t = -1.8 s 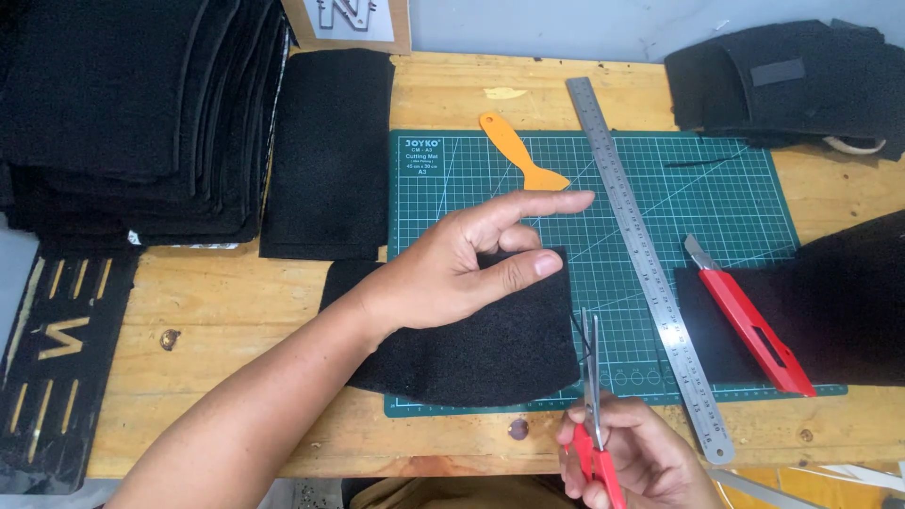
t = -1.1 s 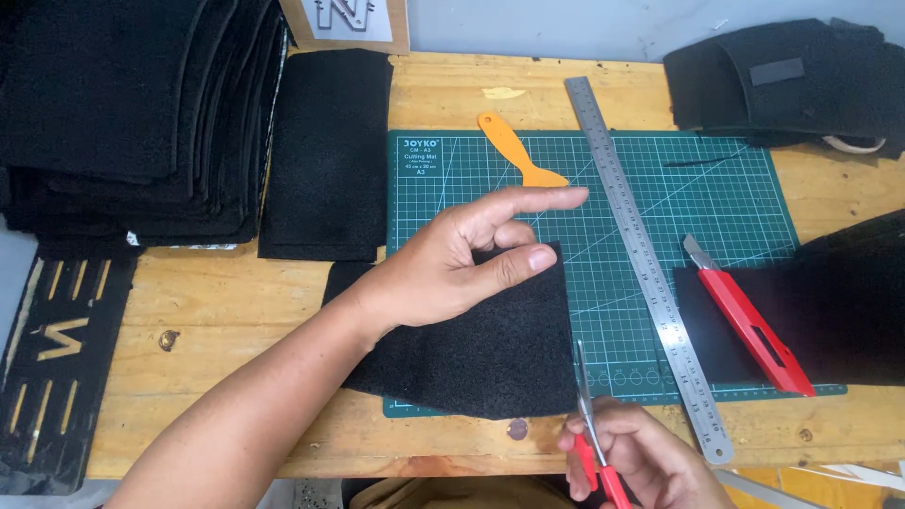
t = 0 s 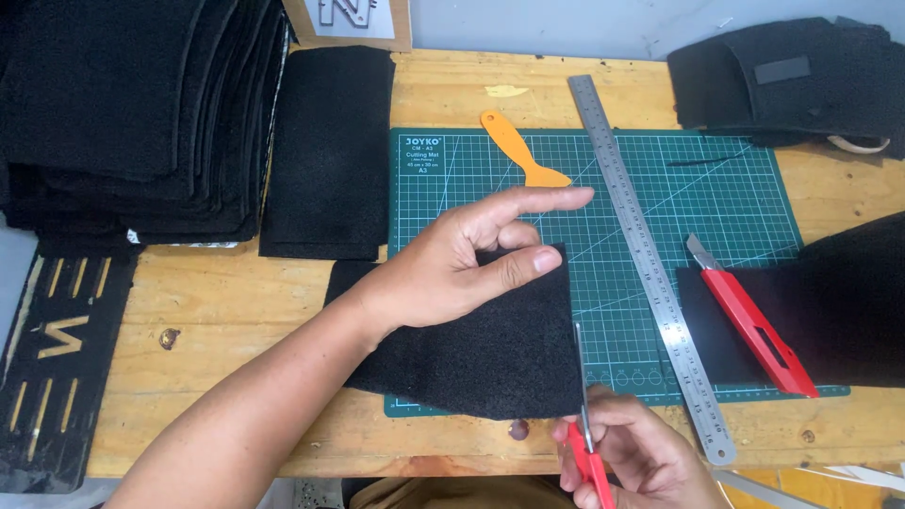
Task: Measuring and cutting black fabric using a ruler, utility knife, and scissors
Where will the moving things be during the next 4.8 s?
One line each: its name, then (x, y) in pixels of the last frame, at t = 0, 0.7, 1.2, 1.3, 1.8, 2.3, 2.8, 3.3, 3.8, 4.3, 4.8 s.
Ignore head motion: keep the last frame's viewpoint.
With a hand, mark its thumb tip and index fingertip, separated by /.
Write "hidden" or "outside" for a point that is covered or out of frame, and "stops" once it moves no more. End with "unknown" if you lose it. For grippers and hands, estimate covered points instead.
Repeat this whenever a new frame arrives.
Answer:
red-handled scissors: (587, 431) (612, 436) (606, 442) (605, 433) (593, 404) (595, 393) stops
black fabric piece: (460, 338) (458, 338) (456, 339) (456, 339) (462, 347) (463, 347) (451, 360) (456, 369) stops
left hand: (550, 259)/(586, 197) (548, 257)/(583, 194) (551, 260)/(587, 197) (553, 263)/(588, 201) (564, 280)/(602, 215) (559, 296)/(591, 215) (560, 313)/(538, 314) (564, 313)/(545, 314) (563, 321)/(551, 319) (568, 314)/(542, 322) (567, 314)/(546, 321)
right hand: (577, 500)/(583, 437) (646, 507)/(585, 438) outside/(580, 444) outside/(583, 434) (590, 473)/(582, 394) (586, 453)/(584, 393) (591, 452)/(585, 385) (593, 455)/(585, 386) (590, 453)/(579, 383) (598, 456)/(578, 395) (592, 451)/(579, 389)

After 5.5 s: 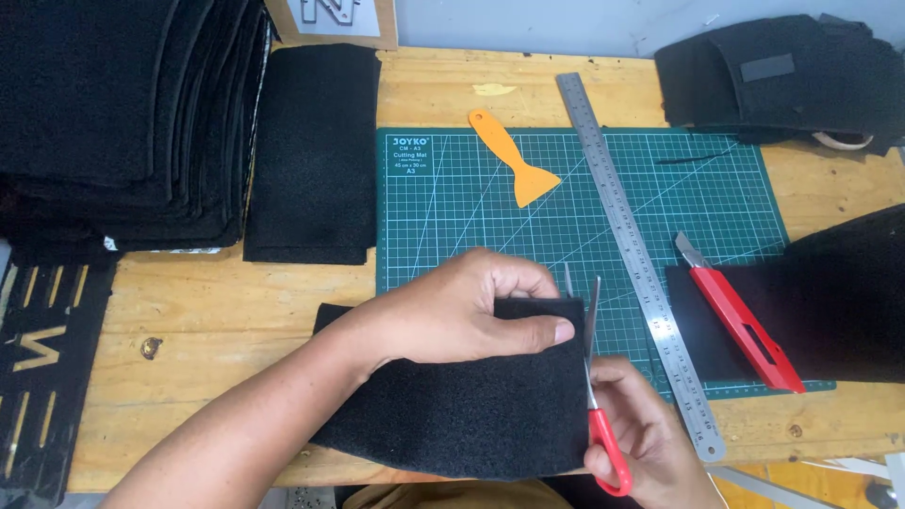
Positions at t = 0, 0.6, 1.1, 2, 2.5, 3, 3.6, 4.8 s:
left hand: (563, 331)/(546, 336) (567, 323)/(555, 338) (568, 325)/(559, 336) (572, 334)/(562, 344) (572, 340)/(561, 350) (573, 340)/(564, 350) (574, 350)/(568, 354) (569, 318)/(568, 312)
right hand: (584, 454)/(571, 388) (595, 455)/(570, 381) (592, 450)/(573, 383) (601, 453)/(577, 374) (605, 458)/(579, 382) (600, 457)/(578, 380) (616, 464)/(577, 384) (598, 457)/(577, 387)

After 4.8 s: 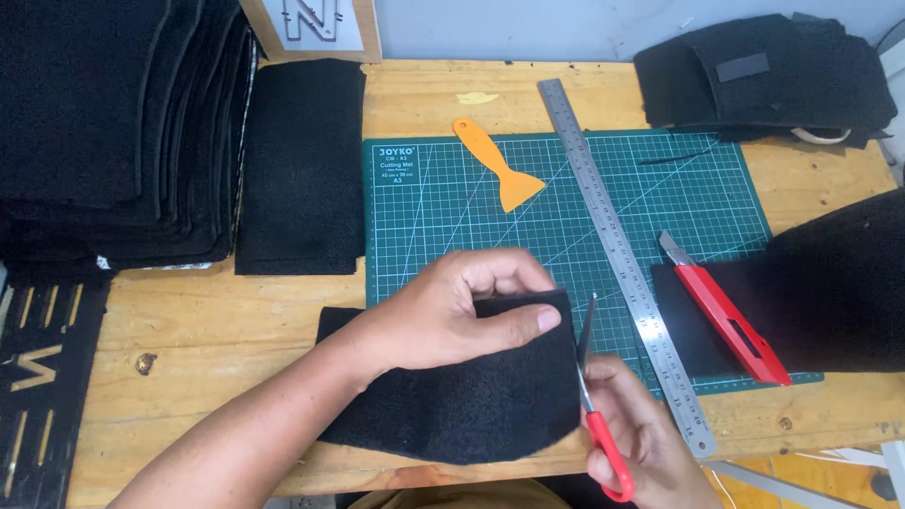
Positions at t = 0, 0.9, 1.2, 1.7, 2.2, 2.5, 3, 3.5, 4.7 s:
red-handled scissors: (590, 402) (634, 367) (620, 402) (597, 426) (582, 392) (578, 382) (576, 381) (583, 386) (580, 379)
left hand: (549, 320)/(549, 314) (549, 314)/(549, 314) (544, 308)/(540, 310) (548, 311)/(540, 314) (550, 323)/(538, 327) (551, 326)/(537, 331) (553, 330)/(537, 332) (550, 320)/(538, 330) (551, 335)/(546, 343)
right hand: (584, 455)/(566, 387) (616, 449)/(610, 343) (602, 485)/(607, 393) (601, 506)/(582, 434) (574, 462)/(564, 383) (566, 445)/(557, 375) (568, 443)/(559, 376) (585, 446)/(562, 379) (569, 447)/(566, 377)

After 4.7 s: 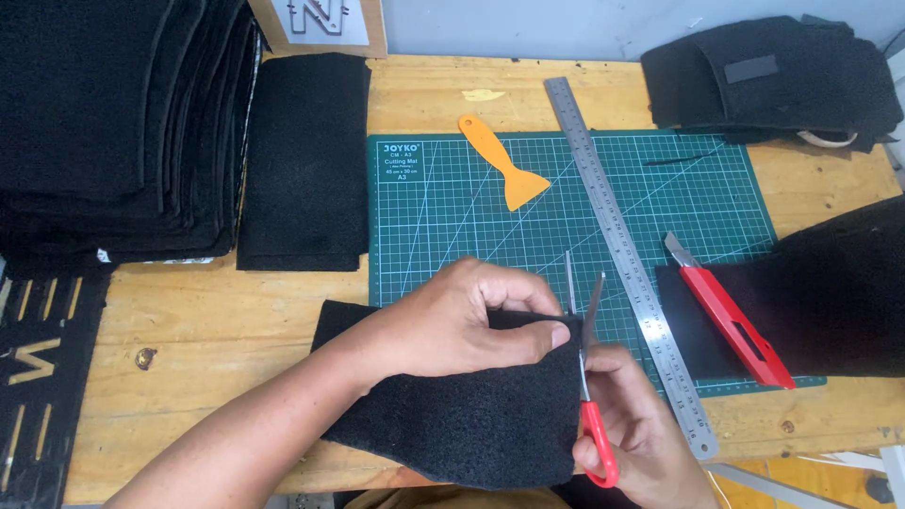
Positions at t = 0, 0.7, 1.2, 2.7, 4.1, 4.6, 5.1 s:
red-handled scissors: (585, 379) (585, 381) (585, 382) (586, 380) (697, 279) (690, 246) (687, 224)
black fabric piece: (450, 393) (449, 395) (447, 396) (450, 396) (434, 358) (439, 357) (435, 350)
left hand: (558, 335)/(553, 342) (560, 339)/(555, 346) (558, 343)/(555, 350) (560, 347)/(553, 352) (537, 284)/(553, 275) (527, 254)/(540, 240) (511, 231)/(521, 222)
right hand: (574, 447)/(571, 377) (570, 447)/(567, 377) (573, 451)/(564, 374) (575, 448)/(566, 374) (676, 326)/(707, 290) (677, 281)/(712, 258) (570, 313)/(562, 220)

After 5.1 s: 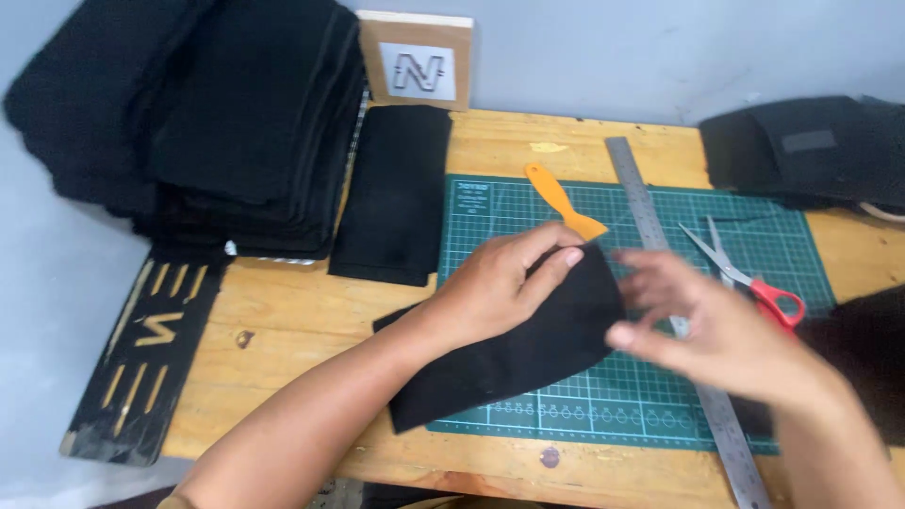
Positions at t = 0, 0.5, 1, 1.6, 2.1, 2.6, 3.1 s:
black fabric piece: (506, 342) (515, 263) (422, 131) (396, 185) (405, 200) stops
left hand: (573, 257)/(581, 251) (518, 181)/(520, 168) (403, 50)/(405, 44) (448, 184)/(427, 152) (451, 199)/(424, 156) (460, 198)/(425, 139) (610, 345)/(607, 315)
right hand: (618, 341)/(615, 258) (580, 253)/(585, 240) (450, 222)/(481, 200) (420, 235)/(420, 233) (442, 267)/(445, 239) (637, 313)/(626, 282) (796, 409)/(809, 382)

